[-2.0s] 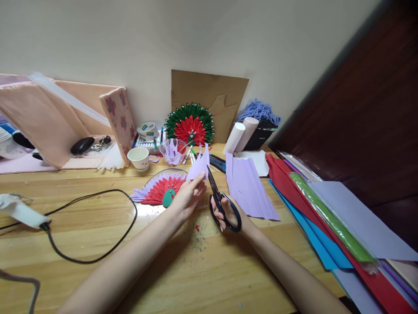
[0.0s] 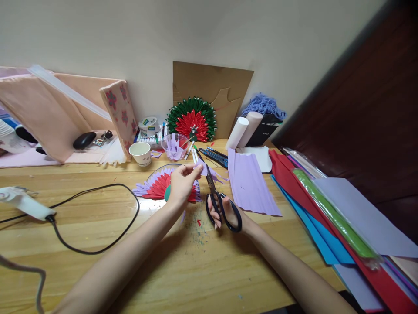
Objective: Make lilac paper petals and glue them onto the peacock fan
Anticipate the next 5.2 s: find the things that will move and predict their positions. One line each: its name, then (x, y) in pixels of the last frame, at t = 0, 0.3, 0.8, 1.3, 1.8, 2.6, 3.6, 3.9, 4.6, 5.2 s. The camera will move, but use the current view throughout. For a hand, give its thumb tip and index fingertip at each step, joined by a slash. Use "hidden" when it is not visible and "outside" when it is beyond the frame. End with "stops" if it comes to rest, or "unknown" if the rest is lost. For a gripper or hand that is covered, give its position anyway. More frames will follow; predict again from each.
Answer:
black scissors: (216, 197) (216, 198) (215, 196) (216, 195) (216, 197) (218, 197) (219, 195) (236, 183) (241, 185) (220, 197)
notched lilac paper scrap: (206, 171) (208, 172) (206, 170) (206, 168) (209, 171) (211, 173) (215, 182) stops
small lilac paper petal: hidden hidden hidden hidden hidden hidden (201, 168) (206, 172) (217, 181) (206, 174)
left hand: (205, 165)/(201, 167) (206, 166)/(202, 167) (206, 166)/(202, 168) (210, 169)/(206, 172) (212, 172)/(208, 175) (214, 174)/(211, 176) (208, 168)/(204, 171) (211, 176)/(208, 178) (222, 183)/(220, 188) (212, 181)/(210, 183)
right hand: (227, 199)/(207, 208) (228, 199)/(206, 209) (219, 201)/(211, 207) (216, 199)/(212, 206) (224, 197)/(210, 205) (227, 196)/(208, 204) (214, 196)/(214, 202) (232, 178)/(224, 186) (221, 184)/(227, 185) (229, 191)/(209, 208)

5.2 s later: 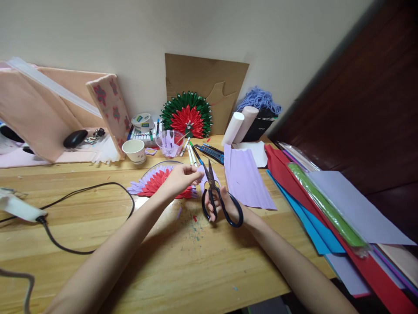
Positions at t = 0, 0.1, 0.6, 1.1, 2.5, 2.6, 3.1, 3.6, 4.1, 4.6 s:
black scissors: (215, 193) (214, 193) (214, 194) (214, 193) (213, 194) (214, 195) (215, 192) (211, 196) (211, 196) (225, 181)
left hand: (206, 177)/(204, 179) (206, 178)/(204, 181) (204, 179)/(203, 182) (204, 177)/(200, 181) (209, 174)/(203, 178) (210, 174)/(204, 179) (209, 175)/(206, 179) (201, 171)/(196, 177) (200, 169)/(196, 177) (201, 171)/(200, 175)
right hand: (223, 187)/(204, 204) (222, 187)/(205, 205) (221, 190)/(208, 208) (217, 191)/(209, 206) (225, 191)/(204, 204) (225, 190)/(205, 204) (222, 191)/(208, 202) (223, 192)/(204, 208) (221, 194)/(207, 208) (219, 183)/(225, 187)

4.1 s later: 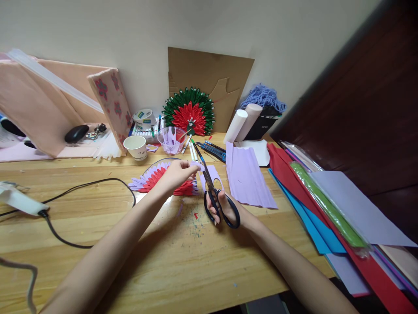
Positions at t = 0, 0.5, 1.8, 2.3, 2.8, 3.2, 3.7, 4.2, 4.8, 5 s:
black scissors: (213, 194) (226, 179) (220, 181) stops
small lilac paper petal: (201, 167) (198, 165) (186, 196) (187, 198) (187, 199) (186, 199) (187, 195) (187, 196) stops
left hand: (202, 167)/(198, 174) (203, 168)/(202, 172) (186, 202)/(187, 198) (185, 203)/(186, 202) (186, 204)/(184, 197) (183, 201)/(178, 196) (185, 204)/(187, 199) (184, 201)/(187, 196) (184, 202)/(187, 199) (184, 203)/(185, 200)
right hand: (223, 192)/(208, 206) (221, 181)/(227, 185) (190, 202)/(189, 199) (191, 203)/(190, 202) (190, 203)/(192, 197) (193, 200)/(193, 200) (195, 199)/(191, 196) (192, 200)/(188, 197) stops

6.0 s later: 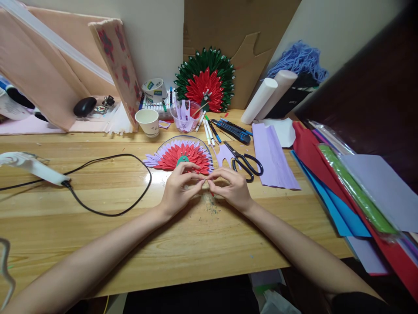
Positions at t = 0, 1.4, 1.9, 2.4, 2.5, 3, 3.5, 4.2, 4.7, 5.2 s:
small lilac paper petal: (206, 178) (206, 178) (207, 179) (204, 178) (205, 178) (204, 186) (205, 183) (208, 181) (209, 181) (210, 185)
left hand: (202, 182)/(205, 178) (202, 183)/(207, 180) (202, 183)/(204, 181) (203, 183)/(206, 176) (202, 182)/(204, 175) (203, 176)/(197, 196) (207, 181)/(204, 188) (207, 186)/(210, 187) stops
right hand: (210, 181)/(208, 181) (209, 182)/(209, 180) (209, 182)/(212, 182) (209, 182)/(210, 181) (211, 181)/(212, 179) (214, 191)/(207, 190) (211, 188)/(207, 186) (211, 184)/(209, 184) (211, 184)/(209, 179) (211, 187)/(209, 185)

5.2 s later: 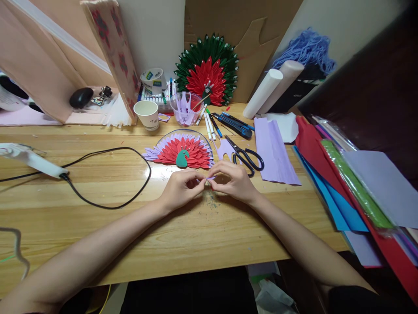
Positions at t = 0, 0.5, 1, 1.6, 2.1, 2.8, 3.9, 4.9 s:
left hand: (207, 182)/(208, 183) (204, 182)/(203, 186) (206, 182)/(210, 174) (204, 174)/(207, 177) (206, 176)/(207, 175) (207, 179)/(206, 185) stops
right hand: (211, 181)/(209, 179) (209, 181)/(210, 180) (209, 178)/(210, 177) (211, 173)/(210, 169) (210, 174)/(210, 168) (208, 175)/(209, 174) (207, 175)/(208, 166) (211, 172)/(212, 168)

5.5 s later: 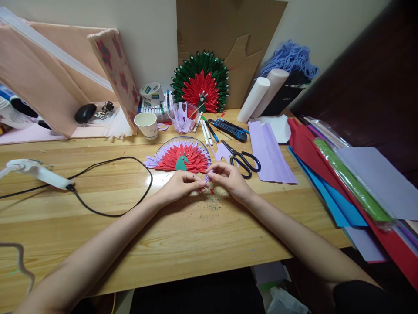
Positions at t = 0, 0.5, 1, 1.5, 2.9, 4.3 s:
left hand: (207, 184)/(207, 191) (202, 180)/(205, 193) (204, 184)/(205, 194) (205, 188)/(203, 195) (205, 179)/(203, 177) (207, 182)/(208, 179)
right hand: (209, 175)/(207, 173) (208, 177)/(208, 175) (207, 180)/(207, 178) (205, 185)/(204, 179) (207, 179)/(207, 175) (212, 181)/(209, 178)

